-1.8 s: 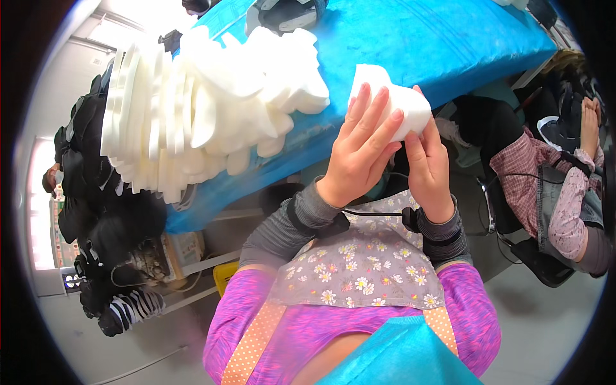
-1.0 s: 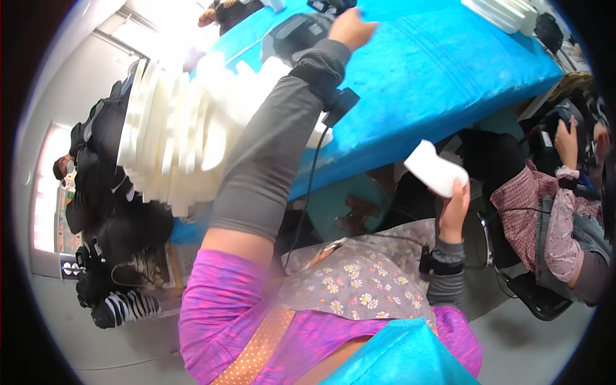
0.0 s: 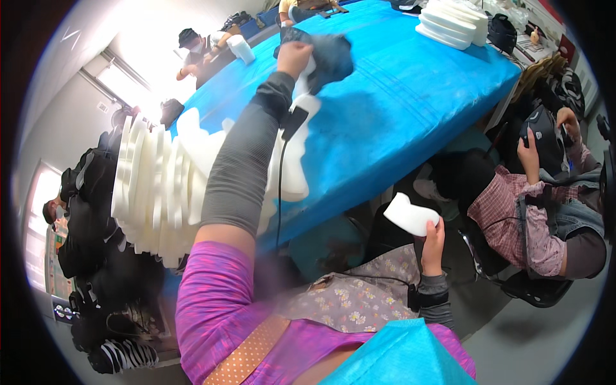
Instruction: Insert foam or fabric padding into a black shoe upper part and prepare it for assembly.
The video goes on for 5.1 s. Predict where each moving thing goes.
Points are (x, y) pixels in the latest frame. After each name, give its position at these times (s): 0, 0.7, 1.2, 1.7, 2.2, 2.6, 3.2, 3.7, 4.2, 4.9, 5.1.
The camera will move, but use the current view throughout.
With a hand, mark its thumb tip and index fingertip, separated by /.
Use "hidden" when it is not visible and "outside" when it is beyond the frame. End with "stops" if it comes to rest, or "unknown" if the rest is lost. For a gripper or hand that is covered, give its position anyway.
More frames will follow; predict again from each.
white foam padding piece: (411, 216) (321, 157) (312, 148) (382, 146) (444, 148) (449, 149) (445, 175) (314, 148) (354, 144) (370, 171) (367, 174)
black shoe upper: (325, 60) (398, 88) (401, 109) (393, 120) (374, 126) (369, 140) (363, 168) (326, 211) (314, 198) (338, 177) (341, 178)
left hand: (312, 46)/(308, 51) (363, 60)/(366, 63) (361, 63)/(367, 67) (359, 123)/(366, 118) (319, 148)/(323, 147) (328, 135)/(339, 131) (322, 166)/(325, 155) (345, 162)/(341, 148) (328, 139)/(330, 134) (340, 170)/(332, 146) (337, 171)/(330, 150)
right hand: (430, 221)/(426, 216) (337, 151)/(325, 144) (327, 142)/(315, 140) (431, 153)/(425, 143) (454, 159)/(447, 153) (453, 159)/(444, 152) (441, 173)/(447, 174) (343, 155)/(343, 138) (383, 155)/(373, 146) (383, 190)/(392, 178) (382, 191)/(387, 177)

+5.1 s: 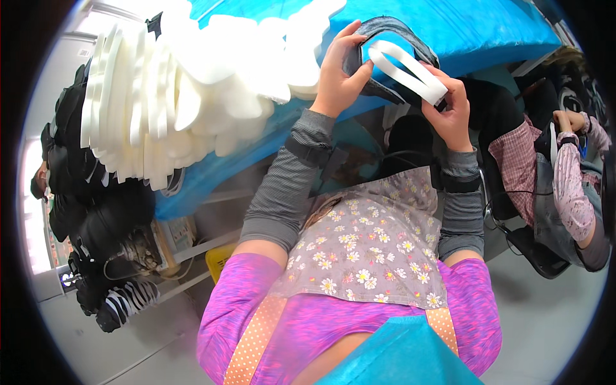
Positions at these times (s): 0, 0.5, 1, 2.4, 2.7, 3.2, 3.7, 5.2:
white foam padding piece: (407, 71) (406, 74) (401, 67) (371, 48) (373, 45) (383, 55) (383, 59) (371, 39)
black shoe upper: (393, 62) (392, 61) (389, 61) (387, 73) (388, 71) (391, 73) (394, 73) (386, 69)
left hand: (371, 62)/(365, 36) (373, 71)/(368, 40) (369, 69)/(366, 37) (365, 34)/(363, 24) (367, 32)/(369, 14) (384, 48)/(404, 38) (384, 52)/(399, 40) (348, 60)/(355, 47)
right hand: (423, 95)/(433, 80) (422, 98)/(432, 83) (418, 93)/(425, 71) (394, 64)/(398, 50) (392, 66)/(399, 55) (393, 68)/(403, 61) (397, 74)/(403, 63) (395, 61)/(400, 53)

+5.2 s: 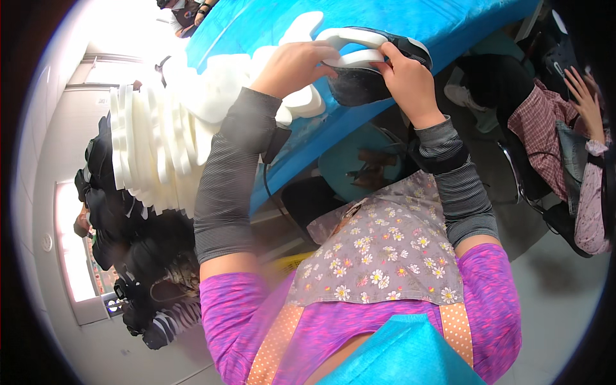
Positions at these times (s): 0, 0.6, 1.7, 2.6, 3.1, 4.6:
white foam padding piece: (348, 46) (350, 47) (352, 44) (342, 41) (334, 41) (466, 146)
black shoe upper: (372, 71) (376, 67) (378, 69) (383, 70) (384, 70) (454, 96)
left hand: (333, 73)/(337, 58) (360, 82)/(361, 58) (374, 86)/(373, 67) (352, 70)/(350, 49) (409, 65)/(387, 60) (327, 123)/(324, 98)
right hand: (378, 60)/(380, 51) (380, 72)/(380, 65) (391, 74)/(388, 64) (444, 60)/(449, 52) (412, 65)/(411, 75) (548, 92)/(513, 61)

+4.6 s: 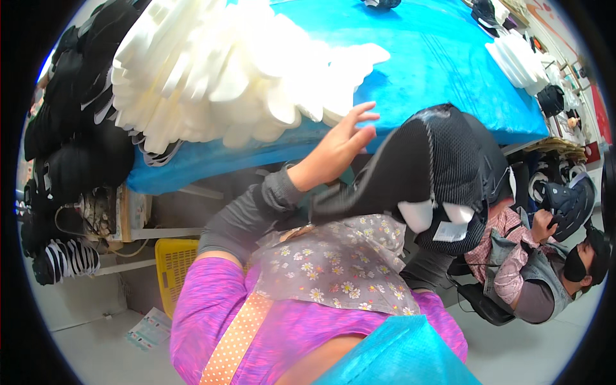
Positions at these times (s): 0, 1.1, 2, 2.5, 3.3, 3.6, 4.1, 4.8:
white foam padding piece: (429, 214) (402, 160) (357, 180) (351, 195) (357, 218) (345, 213) hidden hidden
black shoe upper: (439, 175) (414, 166) (387, 179) (374, 191) (379, 234) (363, 222) (335, 198) (401, 186)
left hand: (378, 145)/(385, 126) (377, 109)/(385, 96) (368, 134)/(377, 120) (346, 149)/(348, 142) (336, 164)/(340, 156) (346, 153)/(350, 142) (342, 132)/(353, 127) (319, 177)/(327, 173)
right hand: (510, 205)/(495, 175) (498, 182)/(484, 162) (437, 157)/(420, 157) (425, 159)/(407, 161) (441, 191)/(439, 184) (401, 201)/(409, 185) (361, 221)/(361, 216) (413, 190)/(469, 181)

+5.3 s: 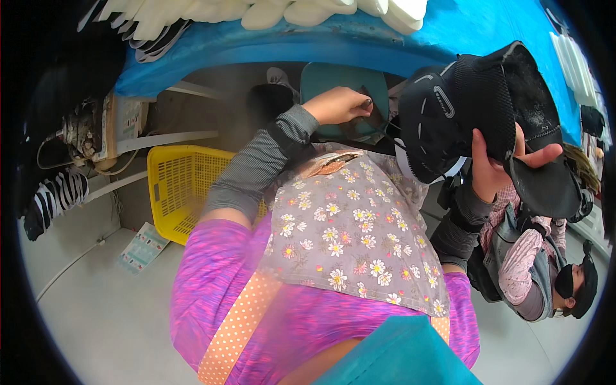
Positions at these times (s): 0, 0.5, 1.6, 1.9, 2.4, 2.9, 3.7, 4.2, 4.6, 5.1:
black shoe upper: (477, 117) (483, 90) (526, 97) (462, 108) (470, 88) (487, 66) (506, 41) stops
left hand: (367, 114)/(367, 112) (368, 107)/(382, 88) (436, 216)/(434, 212) (412, 150)/(416, 150) (408, 149)/(428, 143) (406, 57)/(416, 43) (460, 101)/(485, 85) (460, 110)/(458, 105) (429, 45)/(436, 41) (452, 101)/(455, 92)
right hand: (474, 128)/(556, 147) (498, 90)/(581, 138) (581, 180)/(602, 194) (487, 117)/(532, 87) (495, 64)/(514, 47) unknown

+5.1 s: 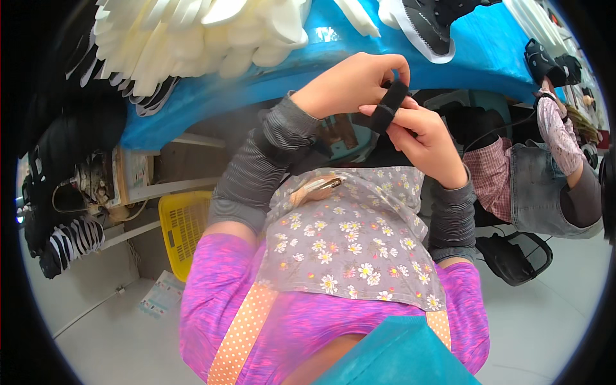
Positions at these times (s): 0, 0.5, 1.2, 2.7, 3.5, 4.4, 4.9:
black shoe upper: (433, 21) (433, 21) (433, 21) (433, 21) (441, 1) (404, 58) (432, 51)
left hand: (401, 95)/(404, 85) (406, 106)/(404, 90) (402, 113)/(396, 123) (451, 164)/(446, 150) (414, 126)/(411, 118) (262, 119)/(251, 92) (357, 106)/(361, 96)
right hand: (393, 126)/(374, 107) (408, 96)/(418, 62) (422, 62)/(406, 40) (464, 10)/(466, 0) outside/(478, 10) (464, 81)/(474, 61) (475, 55)/(495, 54)

